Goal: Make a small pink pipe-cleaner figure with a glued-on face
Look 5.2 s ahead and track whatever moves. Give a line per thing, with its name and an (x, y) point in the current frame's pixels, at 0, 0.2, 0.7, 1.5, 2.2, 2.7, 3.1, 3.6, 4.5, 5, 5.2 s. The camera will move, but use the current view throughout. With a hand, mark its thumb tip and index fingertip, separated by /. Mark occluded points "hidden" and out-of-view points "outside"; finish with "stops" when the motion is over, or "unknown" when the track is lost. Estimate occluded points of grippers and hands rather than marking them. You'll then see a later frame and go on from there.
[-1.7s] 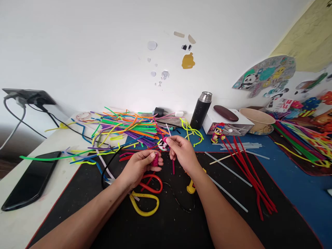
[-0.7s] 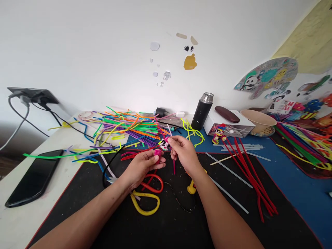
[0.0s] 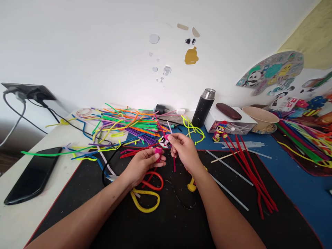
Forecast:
left hand: (163, 154)/(163, 154) (164, 153)/(164, 154) (166, 156)/(163, 158) (162, 153)/(164, 152) (162, 154)/(164, 152) (159, 150)/(161, 152) (162, 150)/(161, 155) (164, 152)/(160, 159) (164, 152)/(154, 161) (159, 149)/(162, 152) (159, 149)/(162, 151)

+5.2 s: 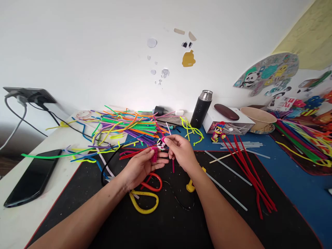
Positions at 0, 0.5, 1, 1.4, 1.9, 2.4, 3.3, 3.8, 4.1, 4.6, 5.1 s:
left hand: (157, 150)/(161, 151) (162, 157)/(163, 154) (163, 157)/(162, 155) (155, 147)/(160, 153) (158, 151)/(162, 154) (157, 150)/(163, 152) (162, 154)/(164, 163) (160, 156)/(165, 152) (161, 156)/(165, 154) (162, 156)/(168, 160) (162, 155)/(161, 160)

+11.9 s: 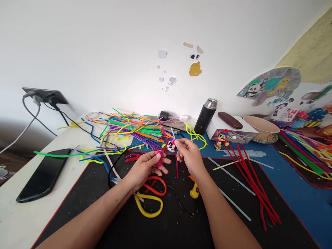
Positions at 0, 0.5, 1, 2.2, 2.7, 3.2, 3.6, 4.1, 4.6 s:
pink coiled pipe-cleaner body: (159, 157) (151, 151) (146, 147) (164, 165) (167, 168) (166, 167) (168, 167) (166, 166) (164, 158)
pink pipe-cleaner head with cartoon face: (171, 146) (166, 148) (166, 159) hidden hidden hidden hidden hidden hidden
yellow hot glue gun: (196, 188) (196, 188) (196, 188) (198, 171) (181, 157) (181, 153) (180, 152) (187, 150) (196, 163)
left hand: (164, 154)/(165, 157) (156, 148)/(158, 152) (150, 142)/(152, 144) (169, 161)/(171, 163) (170, 165)/(175, 168) (167, 164)/(172, 166) (172, 169)/(177, 170) (170, 168)/(174, 167) (167, 160)/(170, 158)
right hand: (175, 140)/(175, 143) (170, 142)/(171, 146) (166, 153)/(168, 157) (191, 188)/(192, 184) (177, 176)/(173, 172) (177, 168)/(177, 163) (178, 165)/(173, 161) (187, 166)/(183, 163) (187, 166)/(182, 165)

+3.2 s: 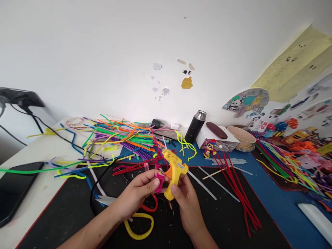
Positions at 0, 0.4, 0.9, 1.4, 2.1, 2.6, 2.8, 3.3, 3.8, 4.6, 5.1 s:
pink coiled pipe-cleaner body: (159, 182) (162, 182) (160, 180) (157, 171) (152, 169) stops
yellow hot glue gun: (175, 167) (174, 166) (181, 164) (190, 177) (181, 181) (181, 179) (180, 180) (181, 179) (182, 181) stops
left hand: (161, 179)/(166, 180) (166, 185)/(170, 185) (164, 183)/(168, 180) (160, 174)/(163, 170) (153, 171)/(158, 165) stops
right hand: (171, 183)/(170, 176) (171, 179)/(166, 173) (181, 180)/(176, 176) (181, 179)/(175, 178) (174, 184)/(178, 208) (174, 183)/(176, 204) (173, 183)/(175, 201) (175, 182)/(179, 207) (175, 182)/(183, 211) stops

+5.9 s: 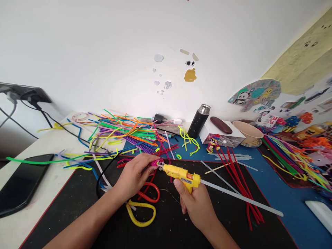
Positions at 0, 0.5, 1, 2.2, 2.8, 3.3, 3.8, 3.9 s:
pink coiled pipe-cleaner body: (155, 163) (156, 165) hidden (163, 177) (165, 186) (148, 153) (152, 159) (152, 159)
yellow hot glue gun: (182, 176) (183, 174) (184, 175) (189, 162) (187, 158) (186, 168) (181, 172) (180, 173)
right hand: (175, 178)/(179, 199) (176, 176)/(181, 197) (176, 176)/(182, 197) (187, 161)/(173, 161) (187, 153)/(171, 155) (183, 167)/(174, 176) (173, 174)/(172, 188) (173, 175)/(172, 189)

